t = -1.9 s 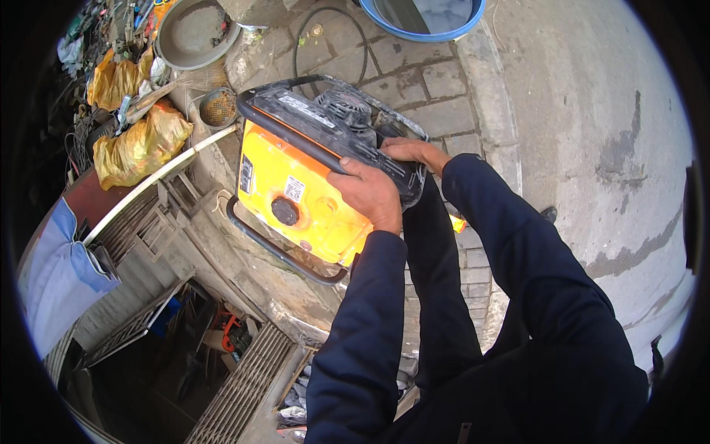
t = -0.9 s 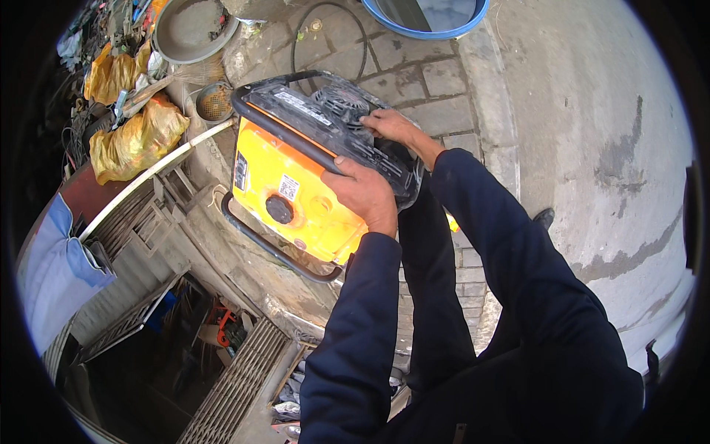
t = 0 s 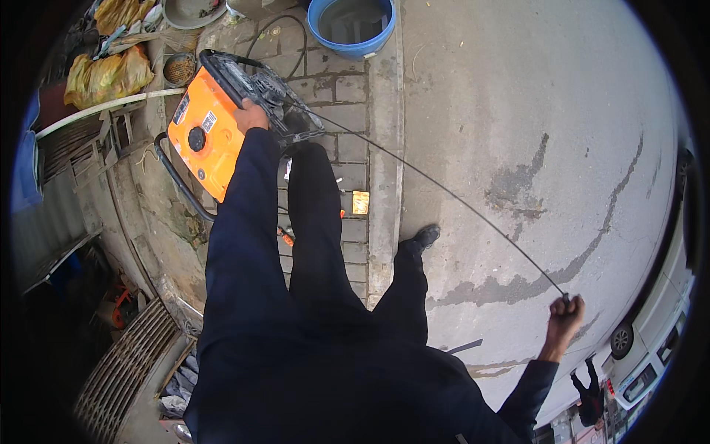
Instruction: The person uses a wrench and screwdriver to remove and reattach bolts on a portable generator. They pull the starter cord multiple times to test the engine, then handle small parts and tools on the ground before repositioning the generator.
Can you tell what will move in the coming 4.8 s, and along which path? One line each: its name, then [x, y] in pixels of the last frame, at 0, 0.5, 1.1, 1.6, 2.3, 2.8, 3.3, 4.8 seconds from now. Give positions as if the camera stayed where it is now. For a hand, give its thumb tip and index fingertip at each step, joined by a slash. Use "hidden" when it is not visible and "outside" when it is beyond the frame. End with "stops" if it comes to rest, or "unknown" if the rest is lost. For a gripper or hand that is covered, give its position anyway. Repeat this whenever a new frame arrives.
black starter cord handle: [567, 301] [291, 106] [278, 103] [278, 103] hidden hidden hidden hidden
left hand: [247, 101]/[249, 113] [252, 104]/[252, 116] [252, 106]/[252, 118] [246, 112]/[248, 125] [239, 105]/[241, 119] [238, 104]/[240, 118] [241, 109]/[241, 123] [236, 117]/[243, 128]
right hand: [576, 293]/[568, 308] [286, 114]/[290, 111] [292, 137]/[286, 121] [280, 133]/[284, 121] [376, 160]/[382, 161] [430, 192]/[433, 194] [411, 157]/[416, 157] [420, 172]/[425, 174]

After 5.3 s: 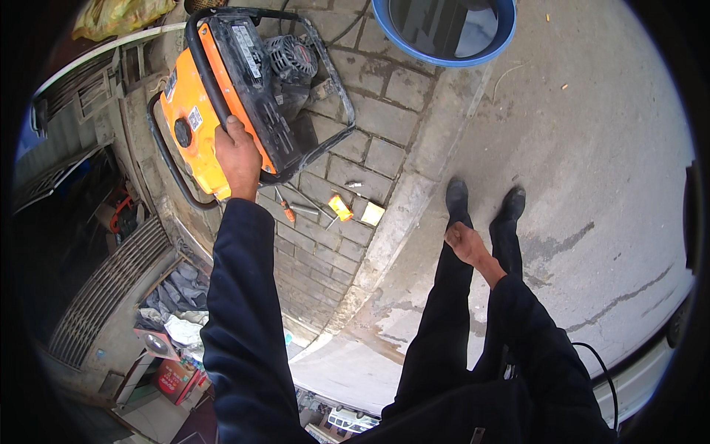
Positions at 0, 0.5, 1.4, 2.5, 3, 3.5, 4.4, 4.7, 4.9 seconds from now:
orange portable generator: [235, 102] [235, 102] [234, 103] [224, 112] stops
left hand: [231, 117]/[241, 130] [230, 117]/[239, 129] [232, 117]/[240, 128] [253, 117]/[252, 127] [422, 331]/[422, 331] [441, 322]/[444, 319] [409, 328]/[408, 323] [422, 317]/[422, 311] [419, 318]/[420, 312]
right hand: [447, 235]/[452, 236] [452, 238]/[457, 237] [455, 239]/[462, 238] [507, 253]/[516, 249] [551, 226]/[555, 224] [586, 213]/[588, 211] [518, 260]/[530, 251] [507, 271]/[520, 265] [501, 280]/[516, 274]

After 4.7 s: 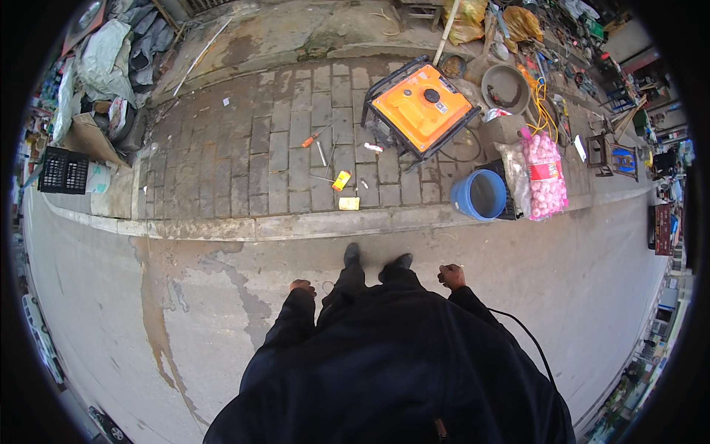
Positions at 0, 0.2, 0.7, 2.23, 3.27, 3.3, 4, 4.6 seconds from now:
left hand: [309, 282]/[312, 279] [304, 282]/[307, 279] [299, 281]/[301, 278] [413, 57]/[400, 65] [409, 54]/[399, 65] [409, 54]/[399, 65] [409, 52]/[400, 65] [414, 55]/[405, 66]
right hand: [440, 266]/[440, 272] [434, 268]/[436, 274] [429, 269]/[430, 275] [468, 114]/[463, 124] stops

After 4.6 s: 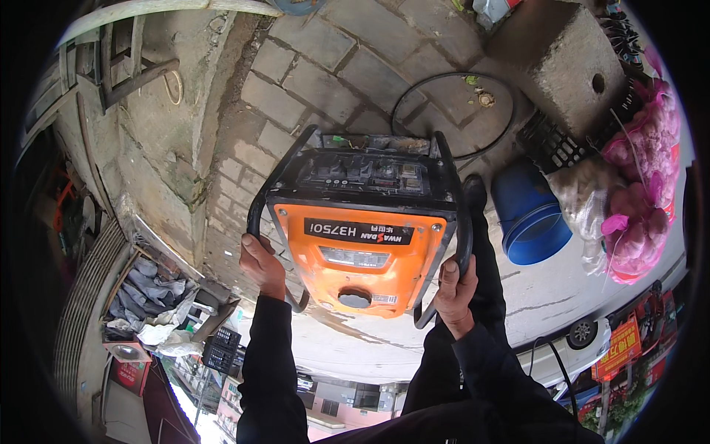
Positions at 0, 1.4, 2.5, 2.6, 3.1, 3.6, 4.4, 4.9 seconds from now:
left hand: [243, 236]/[266, 247] [434, 347]/[436, 346] [397, 349]/[396, 345] [380, 347]/[380, 343] [316, 340]/[316, 338] [271, 351]/[269, 353] [171, 274]/[174, 274] [139, 253]/[142, 249]
right hand: [448, 265]/[448, 267] [471, 288]/[475, 290] [466, 314]/[465, 319] [443, 320]/[443, 323] [382, 314]/[384, 313] [314, 313]/[321, 308] [321, 334]/[317, 331] [311, 298]/[304, 294]

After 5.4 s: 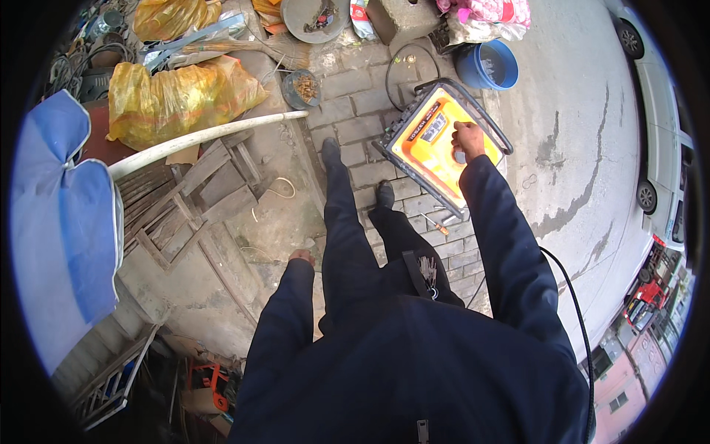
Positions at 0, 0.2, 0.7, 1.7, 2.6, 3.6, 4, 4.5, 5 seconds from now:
generator wires with connector: hidden hidden [392, 123] [403, 130] stops
left hand: [308, 249]/[309, 251] [310, 203]/[312, 206] [365, 137]/[367, 138] [399, 130]/[399, 129] stops
right hand: [456, 123]/[454, 129] [437, 100]/[442, 107] [403, 101]/[407, 103] [404, 119]/[405, 121] [410, 121]/[414, 121] [409, 128]/[411, 128] stops

